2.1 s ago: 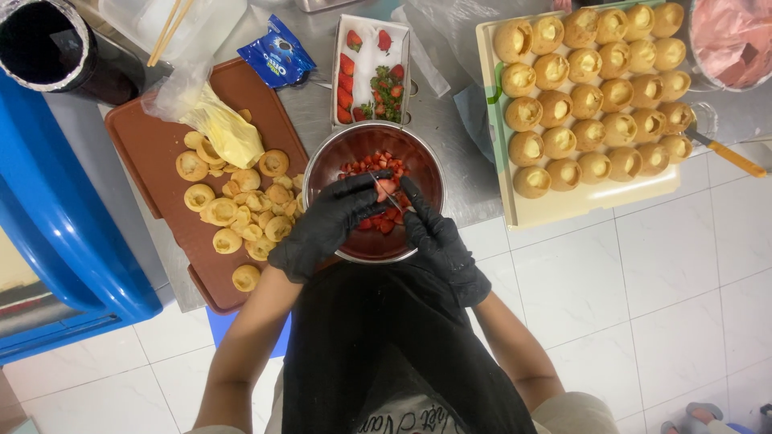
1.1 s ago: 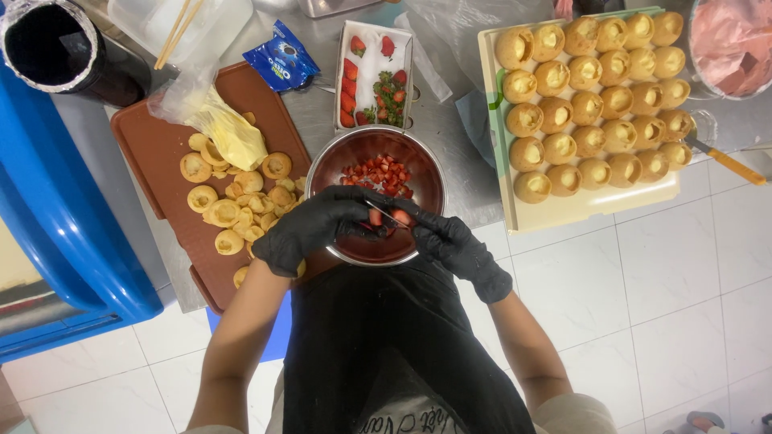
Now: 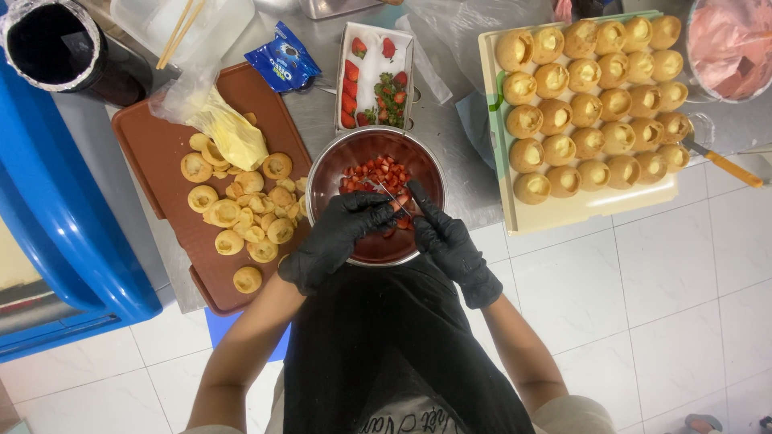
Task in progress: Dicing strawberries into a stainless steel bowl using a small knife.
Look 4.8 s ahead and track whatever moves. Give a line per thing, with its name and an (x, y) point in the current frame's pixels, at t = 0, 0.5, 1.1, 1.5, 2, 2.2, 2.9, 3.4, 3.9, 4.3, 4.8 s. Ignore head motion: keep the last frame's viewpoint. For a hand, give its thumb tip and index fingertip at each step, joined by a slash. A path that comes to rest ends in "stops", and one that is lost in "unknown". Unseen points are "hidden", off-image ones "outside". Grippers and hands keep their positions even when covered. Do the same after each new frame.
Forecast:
small knife with red handle: (402, 209) (394, 212) (414, 205) (394, 212) (388, 200) (395, 199) (431, 196) (417, 198) (409, 204) (407, 199) (397, 193)
hulled strawberry: (397, 203) (394, 208) (369, 196) (388, 199) (388, 196) (395, 192) hidden hidden hidden hidden hidden
left hand: (387, 212)/(396, 206) (386, 212)/(395, 205) (370, 212)/(386, 195) (382, 205)/(394, 189) (378, 196)/(395, 184) (384, 205)/(389, 187) (363, 218)/(362, 208) (396, 201)/(408, 176) (399, 205)/(399, 173) (402, 213)/(400, 176) (378, 205)/(384, 177)
right hand: (417, 226)/(413, 189) (406, 230)/(406, 189) (426, 215)/(416, 191) (404, 226)/(402, 194) (399, 221)/(397, 191) (405, 216)/(403, 190) (442, 201)/(424, 205) (425, 213)/(417, 185) (419, 223)/(418, 188) (415, 218)/(422, 185) (412, 221)/(408, 212)

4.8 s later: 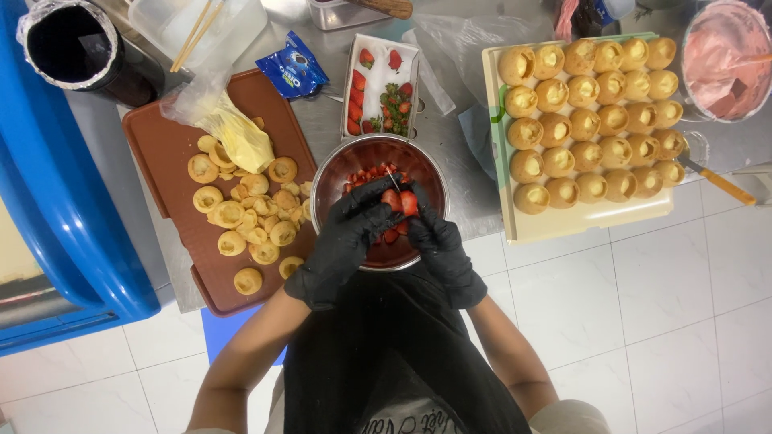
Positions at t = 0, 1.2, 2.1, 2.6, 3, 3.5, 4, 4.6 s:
small knife with red handle: (401, 199) (400, 215) (415, 214) (411, 211) (404, 219) (410, 212) (402, 215) (405, 217)
hulled strawberry: (401, 201) (400, 210) (400, 211) (398, 211) (396, 207) (366, 202) (395, 201) (387, 200)
left hand: (383, 210)/(390, 182) (395, 222)/(401, 193) (390, 213)/(402, 202) (394, 216)/(406, 207) (391, 215)/(396, 202) (381, 212)/(379, 185) (389, 213)/(393, 191) (388, 213)/(388, 191)
right hand: (414, 227)/(410, 218) (416, 234)/(414, 200) (429, 232)/(422, 205) (424, 231)/(426, 191) (416, 235)/(416, 195) (420, 221)/(415, 190) (412, 228)/(411, 197) (413, 231)/(418, 194)

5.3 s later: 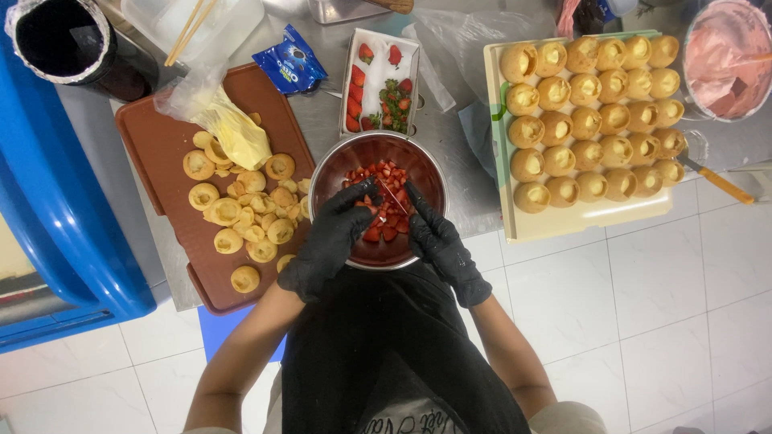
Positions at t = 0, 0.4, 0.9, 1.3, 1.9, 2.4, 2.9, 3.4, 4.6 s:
small knife with red handle: (403, 210) (393, 216) (397, 213) (399, 216) (392, 216) (387, 211) (405, 212) (395, 211) (421, 207)
hulled strawberry: (365, 203) (382, 201) (390, 210) (393, 206) (390, 208) (390, 209) (388, 204) (395, 207) hidden
left hand: (372, 215)/(374, 188) (377, 207)/(375, 172) (384, 216)/(392, 198) (384, 212)/(386, 191) (381, 211)/(384, 188) (388, 217)/(390, 191) (380, 212)/(392, 195) (379, 210)/(390, 199) (394, 214)/(397, 192)
right hand: (413, 220)/(410, 189) (406, 231)/(403, 203) (406, 228)/(405, 196) (410, 230)/(412, 194) (406, 233)/(404, 196) (397, 231)/(398, 198) (418, 219)/(408, 192) (404, 224)/(406, 192) (431, 216)/(418, 197)

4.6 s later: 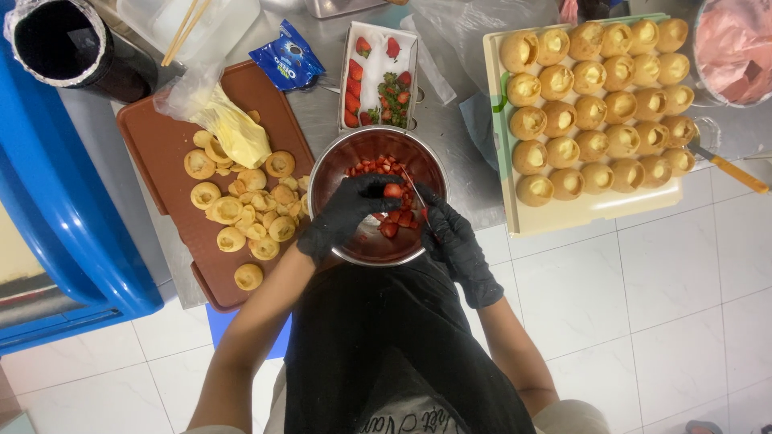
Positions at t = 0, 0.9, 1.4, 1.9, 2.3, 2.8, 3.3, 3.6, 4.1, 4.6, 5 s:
small knife with red handle: (422, 203) (396, 200) (412, 209) (401, 209) (393, 205) (413, 211) (398, 220) (397, 210) (396, 213) (404, 209) (394, 223)
hulled strawberry: (393, 190) (397, 197) (399, 200) (402, 204) (395, 204) (391, 205) (391, 211) (400, 216) (399, 213) (377, 208) (375, 212)
left hand: (395, 210)/(398, 188) (398, 213)/(398, 180) (394, 214)/(404, 188) (395, 214)/(399, 198) (386, 213)/(387, 192) (382, 207)/(388, 195) (383, 218)/(388, 210) (386, 216)/(393, 212) (385, 213)/(391, 203) (375, 213)/(382, 187) (375, 223)/(384, 202)
right hand: (432, 212)/(419, 192) (405, 222)/(412, 187) (422, 218)/(417, 188) (413, 228)/(412, 196) (401, 222)/(407, 184) (426, 223)/(413, 200) (416, 237)/(404, 209) (415, 233)/(407, 198) (409, 231)/(403, 197) (417, 216)/(410, 184) (411, 235)/(399, 202)

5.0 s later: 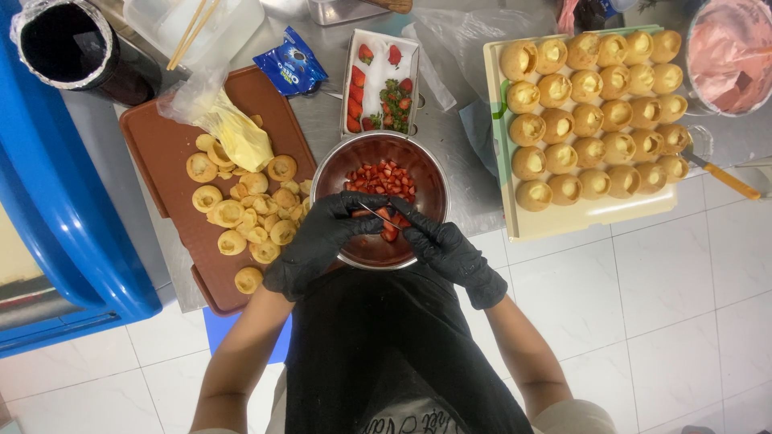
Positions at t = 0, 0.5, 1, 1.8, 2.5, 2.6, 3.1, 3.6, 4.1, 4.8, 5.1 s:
small knife with red handle: (393, 224) (388, 218) (395, 216) (397, 202) (387, 206) (388, 206) (401, 211) (393, 217) (393, 201) (393, 215) (386, 209)
hulled strawberry: (375, 213) (390, 219) (392, 210) (363, 204) (387, 203) (391, 205) (389, 207) (390, 213) (390, 209) (390, 209) (382, 213)
left hand: (375, 224)/(384, 204) (387, 230)/(396, 211) (380, 212)/(388, 190) (377, 212)/(376, 181) (388, 214)/(386, 179) (388, 217)/(386, 182) (380, 210)/(385, 191) (382, 211)/(393, 203) (391, 221)/(398, 206) (381, 217)/(387, 204) (385, 219)/(394, 212)
right hand: (410, 237)/(399, 204) (403, 236)/(398, 203) (411, 230)/(406, 196) (410, 217)/(404, 195) (398, 229)/(399, 192) (398, 227)/(402, 192) (415, 220)/(402, 197) (411, 234)/(400, 203) (404, 225)/(402, 197) (404, 231)/(396, 202) (396, 231)/(391, 201)

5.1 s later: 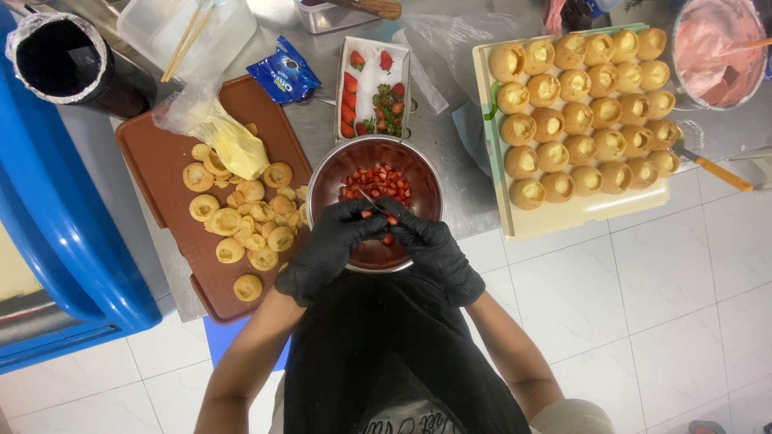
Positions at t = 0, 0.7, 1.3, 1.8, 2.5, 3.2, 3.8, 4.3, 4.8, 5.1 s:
small knife with red handle: (381, 211) (391, 211) (389, 215) (390, 218) (408, 206) (424, 204) (402, 212) (395, 205) (403, 211) (406, 211)
hulled strawberry: (378, 216) (378, 195) (386, 214) (381, 208) hidden hidden hidden hidden hidden hidden
left hand: (381, 222)/(389, 214) (372, 203)/(381, 196) (377, 222)/(387, 215) (369, 216)/(377, 208) (368, 206)/(377, 192) (374, 229)/(376, 221) (388, 201)/(394, 185) (395, 219)/(395, 188) (376, 210)/(386, 183) (385, 214)/(387, 191)
right hand: (392, 233)/(386, 204) (403, 224)/(393, 195) (403, 230)/(392, 202) (403, 233)/(395, 198) (417, 206)/(404, 185) (433, 206)/(419, 203) (409, 223)/(411, 191) (401, 222)/(406, 191) (416, 218)/(401, 197) (415, 221)/(407, 189)

